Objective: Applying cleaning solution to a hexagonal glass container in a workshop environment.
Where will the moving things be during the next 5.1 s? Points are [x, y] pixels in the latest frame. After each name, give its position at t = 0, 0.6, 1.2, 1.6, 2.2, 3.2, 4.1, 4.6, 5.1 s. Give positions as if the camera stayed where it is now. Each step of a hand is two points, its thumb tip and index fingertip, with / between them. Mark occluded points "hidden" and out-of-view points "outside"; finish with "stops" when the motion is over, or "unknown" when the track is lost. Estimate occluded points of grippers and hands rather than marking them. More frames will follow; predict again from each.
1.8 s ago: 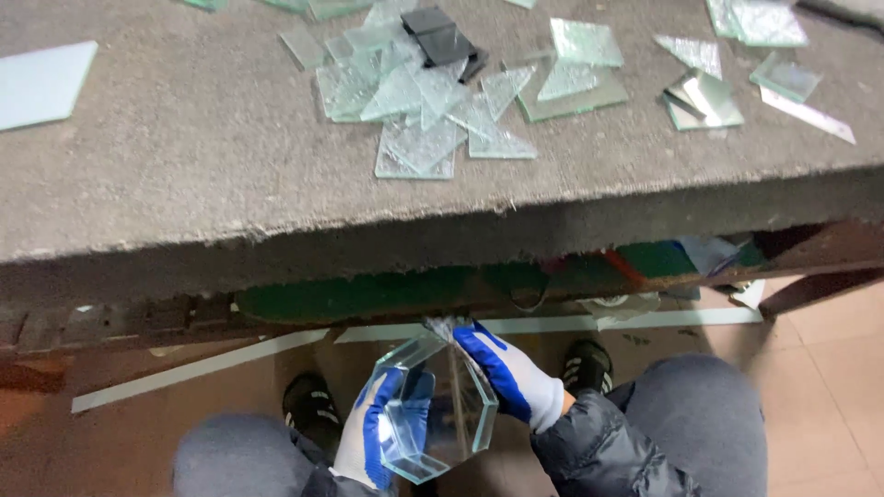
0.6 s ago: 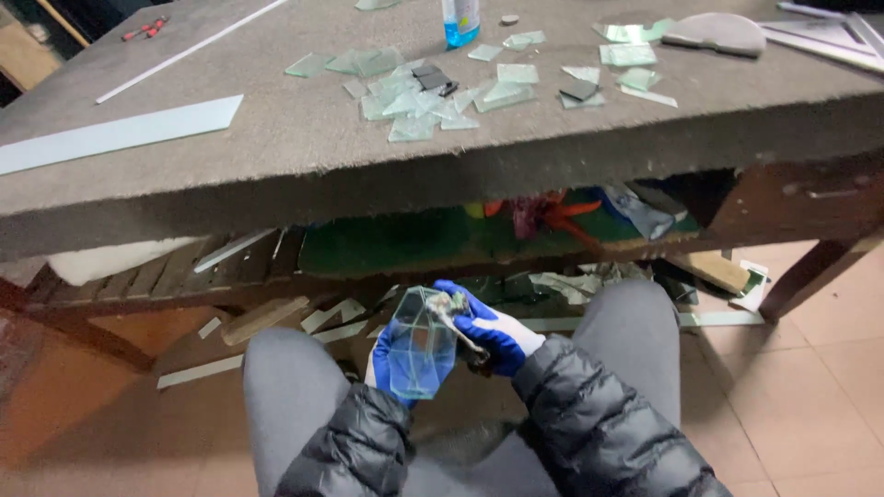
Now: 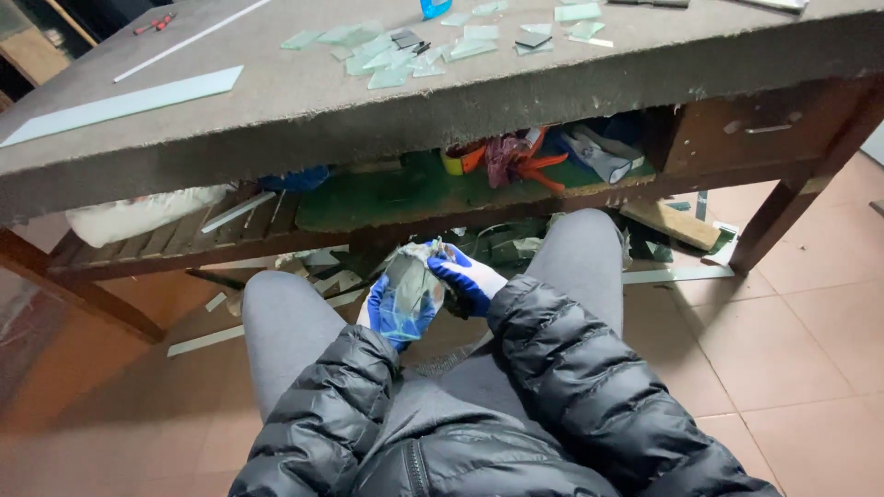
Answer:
dirty cleaning rag: [431, 265] [432, 248] [437, 244] [423, 261] [428, 255] [445, 272] [432, 265] [438, 242] [435, 247]
left hand: [392, 265]/[417, 263] [403, 282]/[406, 275] [396, 279]/[410, 271] [407, 285]/[404, 265] [395, 274]/[408, 270] [382, 262]/[404, 266] [388, 272]/[398, 273] [388, 267]/[381, 268] [386, 264]/[370, 264]
right hand: [427, 261]/[426, 242] [433, 248]/[432, 242] [432, 286]/[424, 242] [427, 276]/[425, 250] [435, 242]/[432, 248] [424, 255]/[421, 248] [425, 263]/[415, 238] [432, 262]/[429, 238] [428, 254]/[429, 244]

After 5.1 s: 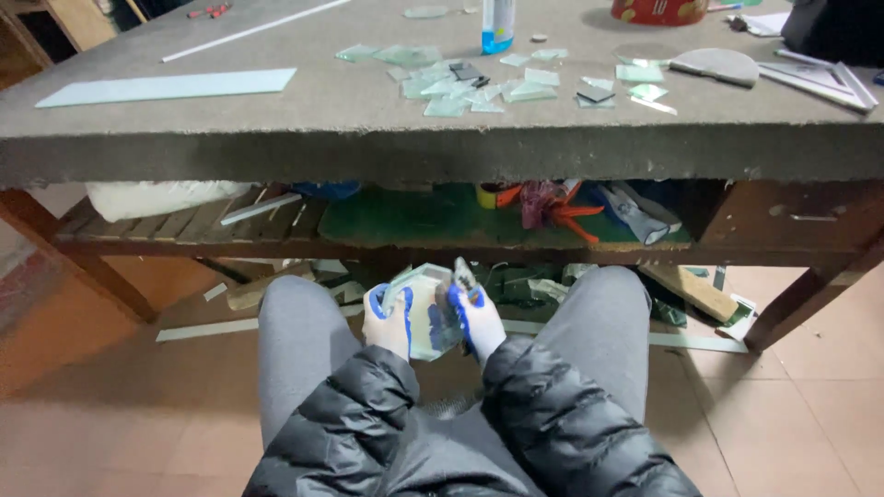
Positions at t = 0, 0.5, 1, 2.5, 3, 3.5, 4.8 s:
faceted glass container: [425, 312] [422, 319] [433, 311] [407, 302] [405, 270] [409, 300] [433, 288]
dirty cleaning rag: [460, 280] [452, 284] [426, 324] [445, 234] [397, 252] [407, 253] [468, 251]
left hand: [407, 290]/[390, 287] [425, 298]/[406, 310] [420, 303]/[410, 304] [370, 298]/[362, 294] [385, 275]/[366, 277] [401, 290]/[398, 293] [411, 272]/[403, 279]
right hand: [452, 287]/[453, 276] [465, 287]/[463, 278] [434, 297]/[438, 300] [451, 213]/[449, 227] [407, 270]/[402, 243] [416, 273]/[421, 264] [475, 246]/[473, 255]

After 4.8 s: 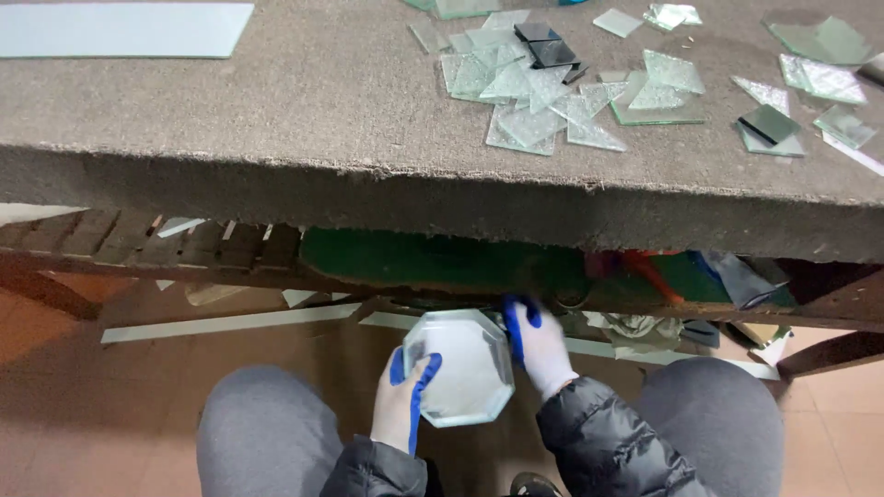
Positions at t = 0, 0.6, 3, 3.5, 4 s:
faceted glass container: [460, 367] [437, 358] hidden outside outside
dirty cleaning rag: [508, 318] [447, 344] outside hidden hidden
left hand: [432, 352]/[416, 340] [414, 359]/[391, 349] unknown
right hand: [513, 300]/[506, 302] [447, 349]/[455, 323] outside outside outside

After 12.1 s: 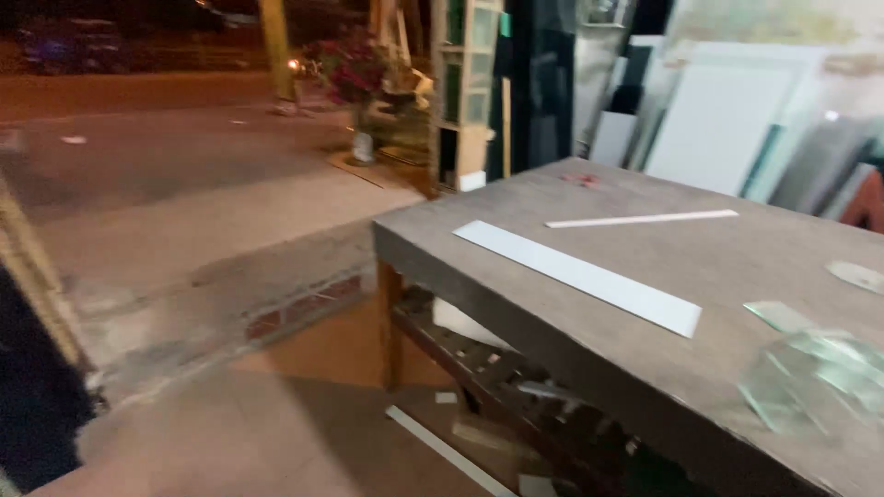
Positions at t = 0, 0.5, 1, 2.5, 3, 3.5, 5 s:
faceted glass container: [801, 384] [801, 384] [801, 384] [801, 384] [801, 384] [801, 384] [812, 441]

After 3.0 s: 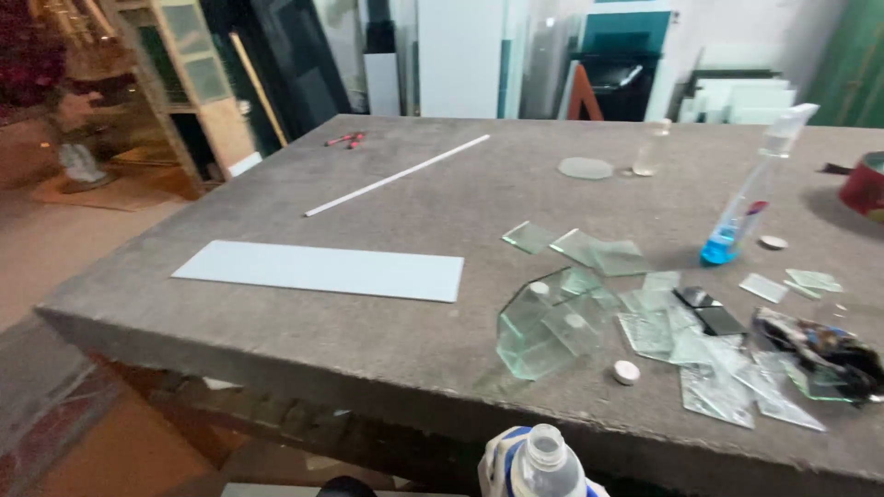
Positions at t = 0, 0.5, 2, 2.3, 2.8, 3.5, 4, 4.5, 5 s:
faceted glass container: [555, 324] [555, 324] [550, 356] [545, 352] [524, 347] [504, 334] [483, 342] [474, 335] [494, 309]
clear plastic bottle with white label: hidden hidden [704, 362] [693, 356] [669, 346] [648, 309] [634, 304] [643, 294] [708, 314]

